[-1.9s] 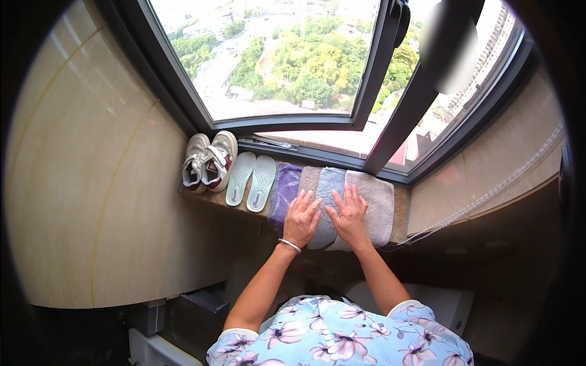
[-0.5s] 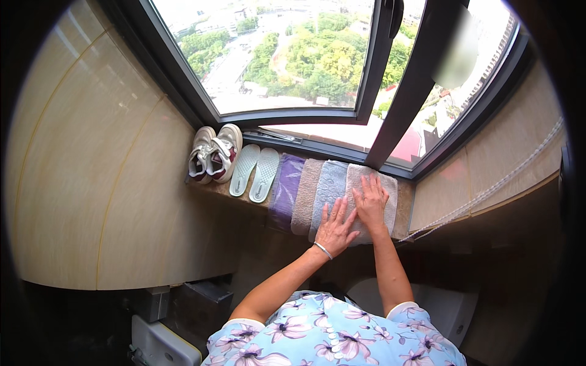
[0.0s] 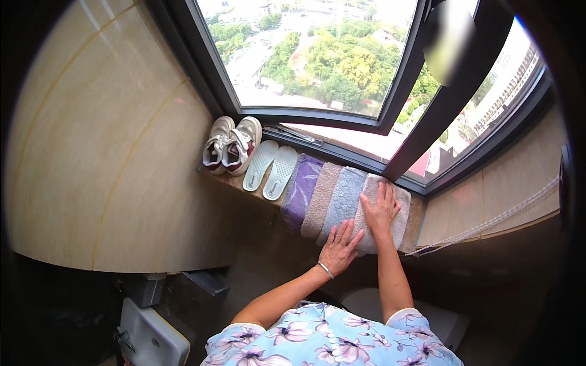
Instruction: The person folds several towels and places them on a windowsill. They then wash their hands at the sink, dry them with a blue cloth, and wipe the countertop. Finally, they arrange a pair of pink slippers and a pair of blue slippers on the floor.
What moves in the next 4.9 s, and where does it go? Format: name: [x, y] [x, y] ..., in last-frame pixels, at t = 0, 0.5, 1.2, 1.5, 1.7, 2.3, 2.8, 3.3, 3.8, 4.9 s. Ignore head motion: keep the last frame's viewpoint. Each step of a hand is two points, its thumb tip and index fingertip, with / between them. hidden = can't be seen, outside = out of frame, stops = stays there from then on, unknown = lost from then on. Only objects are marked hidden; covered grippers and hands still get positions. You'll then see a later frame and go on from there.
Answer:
light blue folded towel: [344, 199] [344, 199] [344, 199] [344, 199] [344, 199] [332, 205] [331, 207] [334, 208] [341, 213] [341, 213]
left hand: [355, 253]/[361, 231] [321, 279]/[317, 271] [260, 308]/[258, 305] [281, 284]/[280, 278] [327, 244]/[328, 235] [340, 165]/[341, 161] [338, 168]/[343, 168] [340, 166]/[342, 161] [369, 196]/[373, 180] [356, 261]/[366, 239]
right hand: [362, 198]/[382, 184] [360, 233]/[375, 219] [321, 324]/[326, 318] [326, 296]/[329, 290] [341, 254]/[344, 248] [354, 181]/[356, 176] [353, 176]/[355, 175] [353, 181]/[357, 172] [376, 196]/[390, 187] [366, 242]/[379, 226]

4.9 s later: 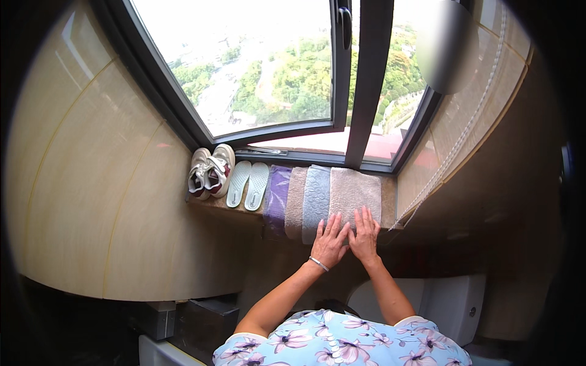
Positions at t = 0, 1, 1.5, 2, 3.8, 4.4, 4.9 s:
clear glass cup: hidden hidden [130, 314] [130, 314] outside outside outside
left hand: [344, 248]/[347, 225] [260, 361]/[262, 362] outside outside outside outside outside
right hand: [349, 229]/[356, 211] [302, 304]/[302, 305] [246, 349]/[247, 346] [175, 347]/[174, 346] outside outside outside

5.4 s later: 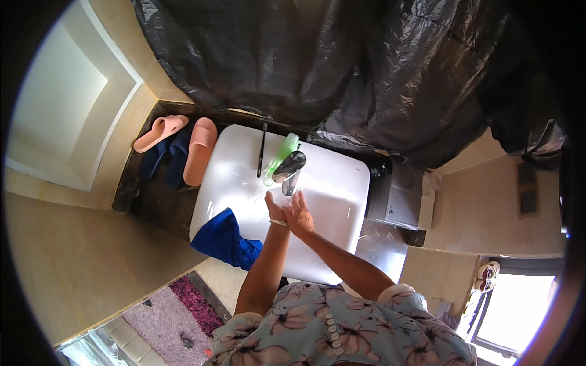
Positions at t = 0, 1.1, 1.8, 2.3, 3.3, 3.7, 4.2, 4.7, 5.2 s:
clear glass cup: [285, 201] hidden [371, 248] stops
clear glass cup: [433, 181] [433, 181] [433, 181] [433, 182] [341, 226] [281, 210] [287, 206] [284, 206] [284, 213]
left hand: [266, 191]/[284, 183] [283, 201]/[293, 200] [370, 259]/[370, 234] [366, 260]/[371, 239] [351, 236]/[328, 209] [267, 207]/[272, 212] [272, 194]/[281, 196] [267, 196]/[284, 190] [275, 201]/[281, 202]
right hand: [283, 206]/[293, 193] [274, 209]/[281, 182] [362, 263]/[377, 245] [426, 192]/[447, 185] [359, 220]/[338, 218] [286, 197]/[284, 175] [278, 181]/[272, 174] [278, 216]/[287, 194] [277, 200]/[283, 202]

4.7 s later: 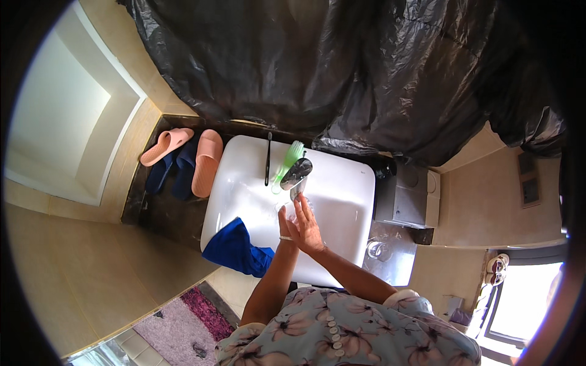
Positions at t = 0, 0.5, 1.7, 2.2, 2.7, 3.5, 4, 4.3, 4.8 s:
clear glass cup: [293, 211] [293, 218] hidden [310, 237] [325, 246] [416, 259] [397, 254] stops
left hand: [276, 202]/[291, 195] [284, 206]/[289, 207] [288, 200]/[290, 196] [297, 220]/[311, 225] [314, 226]/[321, 232] [406, 272]/[413, 241] [384, 257]/[387, 244] [369, 253]/[368, 242] [272, 247]/[260, 241]
right hand: [288, 221]/[295, 199] [285, 206]/[291, 207] [277, 213]/[276, 185] [305, 243]/[314, 220] [321, 253]/[330, 232] [397, 265]/[417, 250] [384, 259]/[404, 248] [384, 258]/[403, 246] [408, 256]/[415, 243]

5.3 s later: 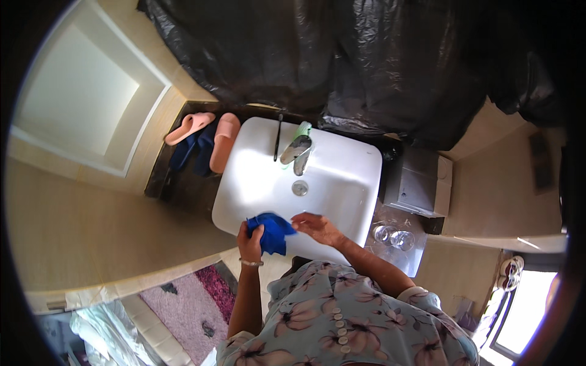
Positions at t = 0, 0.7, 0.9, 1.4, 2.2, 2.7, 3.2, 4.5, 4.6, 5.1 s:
bright blue cloth: [270, 231] [375, 214] [410, 191] [419, 168] [434, 161] [427, 186] [401, 192] [395, 195] [397, 197] [415, 220]
left hand: [259, 225]/[257, 223] [374, 211]/[374, 183] [390, 196]/[391, 186] [412, 187]/[418, 169] [427, 174]/[431, 156] [424, 207]/[429, 188] [400, 216]/[406, 196] [386, 196]/[382, 195] [390, 196]/[383, 196] [416, 219]/[413, 210]
right hand: [295, 227]/[293, 219] [389, 216]/[385, 204] [426, 205]/[427, 190] [427, 188]/[437, 176] [436, 166]/[447, 161] [433, 200]/[445, 192] [412, 209]/[421, 196] [403, 210]/[410, 194] [407, 214]/[415, 198] [427, 227]/[426, 223]

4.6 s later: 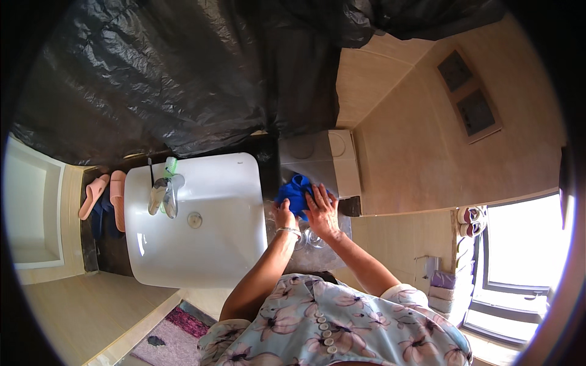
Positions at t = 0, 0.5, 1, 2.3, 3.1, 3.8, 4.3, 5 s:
clear glass cup: [314, 238] [314, 238] [314, 238] [314, 238] [314, 238] [314, 238] [314, 238] [329, 233]
bright blue cloth: [296, 193] [326, 210] [335, 200] [230, 168] [248, 180] [259, 261] [250, 262] [256, 259]
left hand: [283, 197]/[279, 197] [319, 213]/[313, 204] [339, 216]/[340, 204] [243, 186]/[235, 168] [255, 199]/[253, 184] [250, 277]/[250, 263] [283, 268]/[283, 250] [312, 253]/[305, 224]
right hand: [306, 211]/[308, 193] [339, 216]/[336, 211] [343, 201]/[332, 195] [242, 204]/[245, 180] [256, 218]/[260, 195] [275, 272]/[278, 265] [311, 250]/[323, 222] [325, 247]/[344, 219]

